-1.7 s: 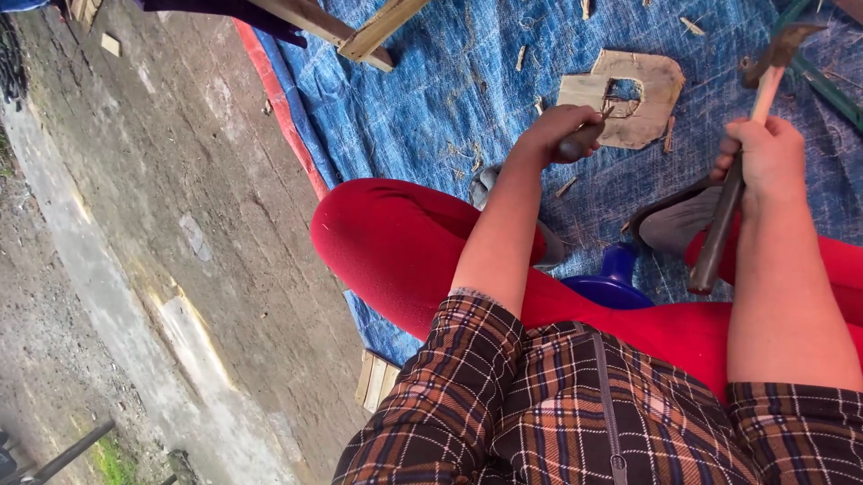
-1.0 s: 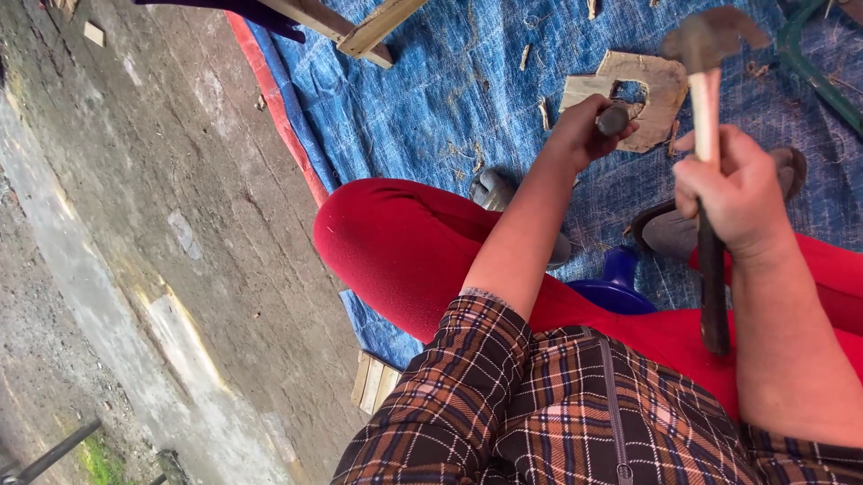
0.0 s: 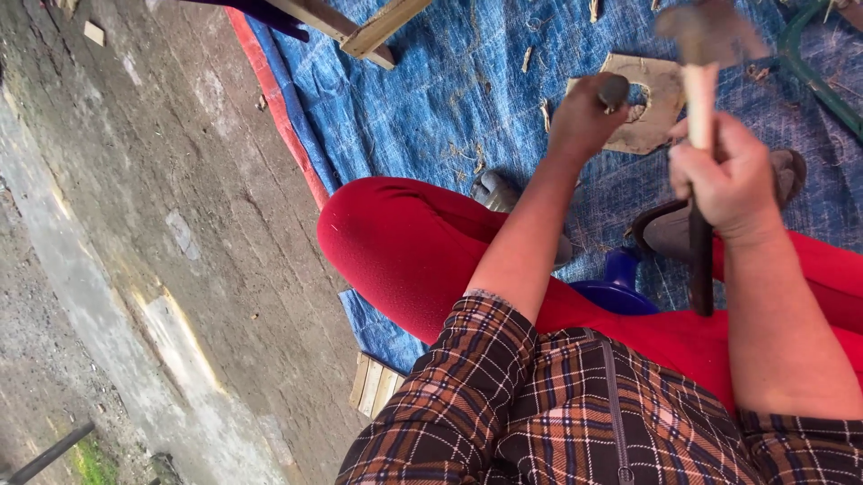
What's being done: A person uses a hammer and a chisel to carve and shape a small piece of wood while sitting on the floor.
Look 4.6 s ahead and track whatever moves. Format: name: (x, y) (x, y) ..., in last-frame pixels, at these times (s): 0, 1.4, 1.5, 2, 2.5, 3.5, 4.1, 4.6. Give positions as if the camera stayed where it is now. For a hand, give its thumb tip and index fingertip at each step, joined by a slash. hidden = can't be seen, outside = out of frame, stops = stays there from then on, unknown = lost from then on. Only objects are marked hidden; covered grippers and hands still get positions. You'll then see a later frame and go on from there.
claw hammer with wooden handle: (701, 135) (756, 138) (734, 151) (758, 154) (769, 156) (781, 152) (707, 145) (708, 135)
chisel with dark wooden handle: (614, 92) (635, 93) (639, 93) (650, 90) (652, 87) (654, 87) (652, 90) (652, 81)
left hand: (625, 109)/(617, 78) (638, 108)/(633, 80) (640, 107)/(637, 79) (647, 107)/(650, 81) (647, 107)/(650, 82) (648, 108)/(650, 82) (651, 109)/(652, 83) (644, 65)/(644, 67)
right hand: (682, 153)/(678, 134) (746, 180)/(732, 166) (718, 190)/(706, 173) (740, 194)/(742, 159) (743, 200)/(737, 174) (756, 183)/(748, 159) (696, 168)/(718, 164) (703, 141)/(715, 150)

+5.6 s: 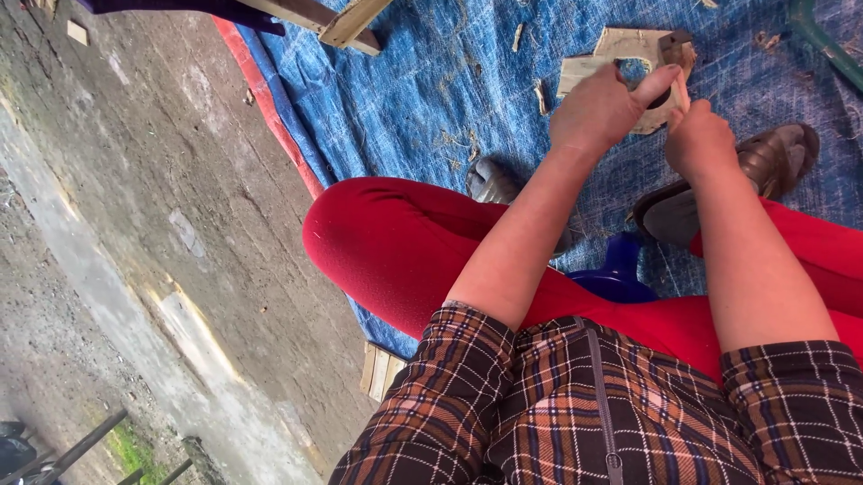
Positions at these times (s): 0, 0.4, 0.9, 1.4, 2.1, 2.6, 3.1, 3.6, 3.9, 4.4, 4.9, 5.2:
claw hammer with wooden handle: (682, 101) (681, 99) (684, 97) (687, 98) (756, 100) (739, 140) (757, 118) (699, 135) (678, 134) (677, 129) stops
chisel with dark wooden handle: (653, 94) (640, 106) (637, 128) (639, 128) (641, 62) (643, 65) (645, 58) (648, 58) (650, 47) (651, 58) (631, 108) (631, 126)
left hand: (675, 77)/(620, 106) (661, 101)/(627, 157) (661, 150)/(622, 200) (669, 153)/(625, 178) (653, 82)/(644, 40) (654, 86)/(642, 44) (653, 79)/(646, 40) (662, 75)/(651, 48) (687, 50)/(656, 47) (672, 57)/(657, 54) (666, 125)/(623, 170) (650, 166)/(618, 189)
right hand: (676, 113)/(695, 122) (676, 112)/(695, 122) (678, 113)/(696, 123) (679, 111)/(697, 121) (743, 97)/(733, 96) (725, 174)/(739, 119) (743, 135)/(733, 133) (693, 141)/(693, 142) (672, 126)/(674, 136) (666, 128)/(683, 137) (673, 132)/(689, 143) (671, 135)/(689, 144)

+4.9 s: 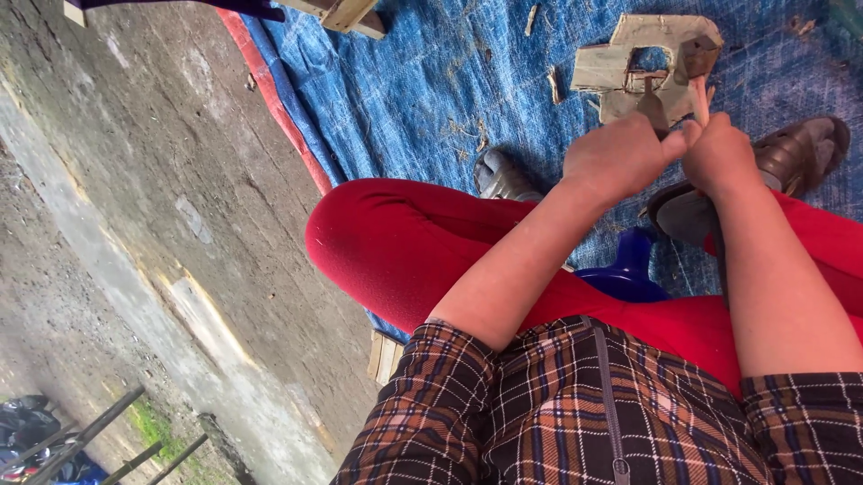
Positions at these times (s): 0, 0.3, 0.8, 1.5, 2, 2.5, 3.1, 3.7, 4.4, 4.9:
chisel with dark wooden handle: (651, 110) (649, 128) (648, 135) (653, 133) (656, 136) (658, 138) (629, 127) (632, 170) stops
left hand: (689, 130)/(640, 174) (670, 171)/(634, 192) (669, 193)/(631, 203) (669, 181)/(646, 176) outside/(655, 28) (697, 211)/(660, 150) (632, 189)/(601, 145) (632, 96)/(639, 77) (641, 71)/(635, 66) (587, 104)/(579, 104)
right hand: (693, 126)/(710, 138) (691, 129)/(710, 138) (692, 128)/(712, 140) (694, 130)/(712, 142) (695, 128)/(709, 142) (692, 132)/(707, 144) (698, 134)/(713, 150) (694, 142)/(706, 156) (693, 141)/(700, 154) (695, 134)/(699, 153)

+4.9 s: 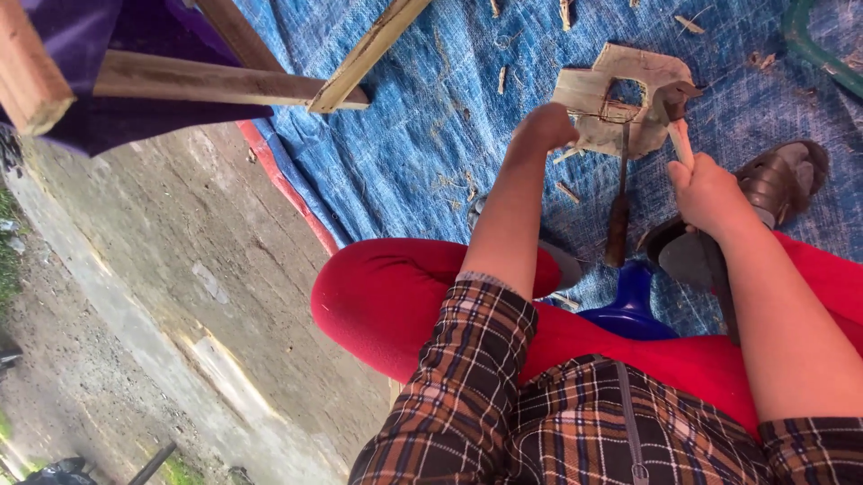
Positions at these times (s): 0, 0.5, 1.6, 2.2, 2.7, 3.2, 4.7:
claw hammer with wooden handle: (685, 155) (680, 156) (712, 167) (711, 167) (712, 167) (714, 163) (746, 181)
chisel with dark wooden handle: (620, 197) (609, 196) (600, 101) (601, 89) (603, 87) (631, 72) (650, 85)
left hand: (568, 140)/(561, 140) (624, 219)/(606, 219) (606, 106)/(587, 104) (612, 90)/(590, 87) (615, 86)/(591, 82) (653, 83)/(622, 64) (665, 99)/(646, 76)
right hand: (677, 167)/(684, 182) (671, 162)/(673, 178) (695, 151)/(692, 158) (692, 155)/(690, 160) (692, 156)/(690, 159) (689, 155)/(693, 155) (716, 211)/(722, 186)

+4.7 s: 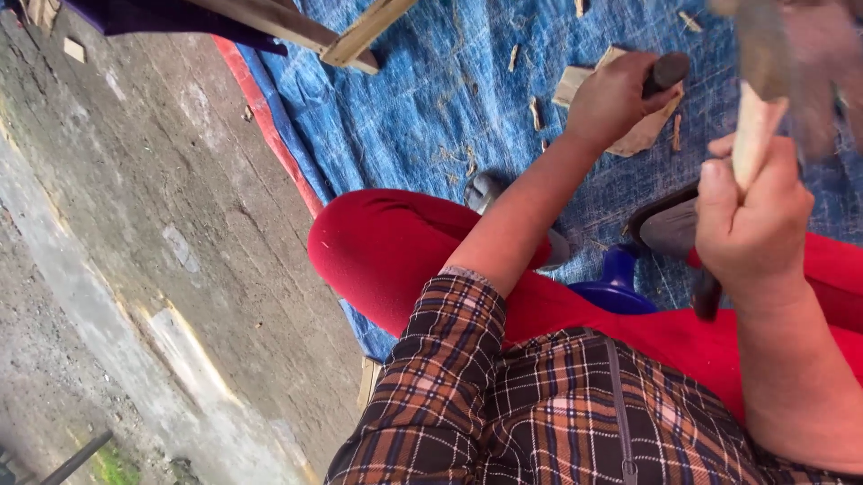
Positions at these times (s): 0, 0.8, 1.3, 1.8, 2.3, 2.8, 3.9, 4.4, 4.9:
claw hammer with wooden handle: (750, 141) (740, 150) (784, 158) (812, 181) (736, 158) (683, 158) (683, 170) stops
chisel with dark wooden handle: (661, 75) (657, 84) (665, 82) (662, 79) (669, 83) hidden (629, 168) (619, 173) (606, 169)
left hand: (674, 89)/(658, 67) (668, 99)/(654, 78) (672, 95)/(661, 74) (666, 94)/(658, 76) (673, 100)/(666, 60) (690, 114)/(648, 156) (646, 234)/(612, 176) (630, 251)/(596, 184) (592, 213)/(580, 175)
right hand: (718, 171)/(727, 147) (712, 183)/(720, 163) (744, 183)/(752, 164) (765, 186)/(773, 168) (720, 155)/(719, 156) (670, 153)/(675, 165) (673, 157)/(685, 170) (672, 155)/(675, 173) (671, 159)/(674, 179)

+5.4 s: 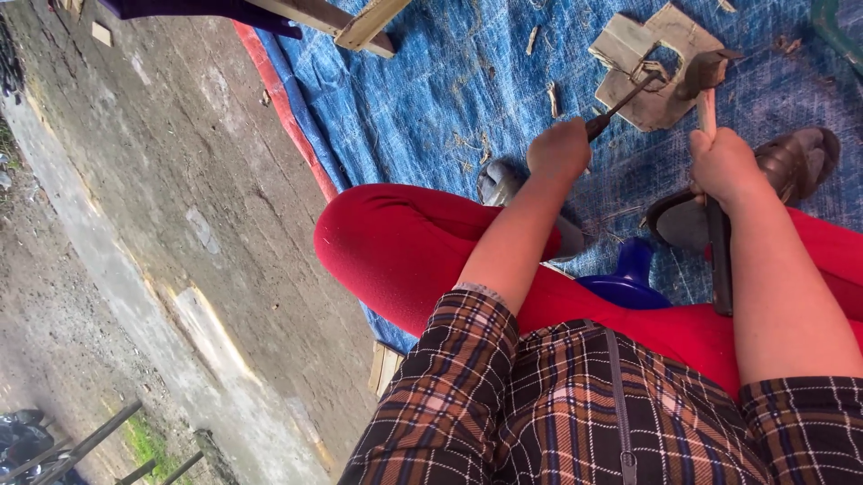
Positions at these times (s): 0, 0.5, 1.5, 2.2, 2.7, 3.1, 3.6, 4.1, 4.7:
chisel with dark wooden handle: (607, 116) (620, 132) (555, 105) (583, 106) stops
left hand: (580, 144)/(574, 139) (619, 154)/(608, 171) (576, 123)/(576, 148) (666, 73)/(673, 70) (660, 70)/(657, 75) (646, 79)/(660, 68) (645, 81)/(650, 77) (655, 82)/(650, 81) (656, 91)/(652, 72)
right hand: (700, 135)/(697, 153) (703, 137)/(700, 155) (697, 139)/(698, 156) (701, 146)/(697, 166) (694, 146)/(694, 164) stops

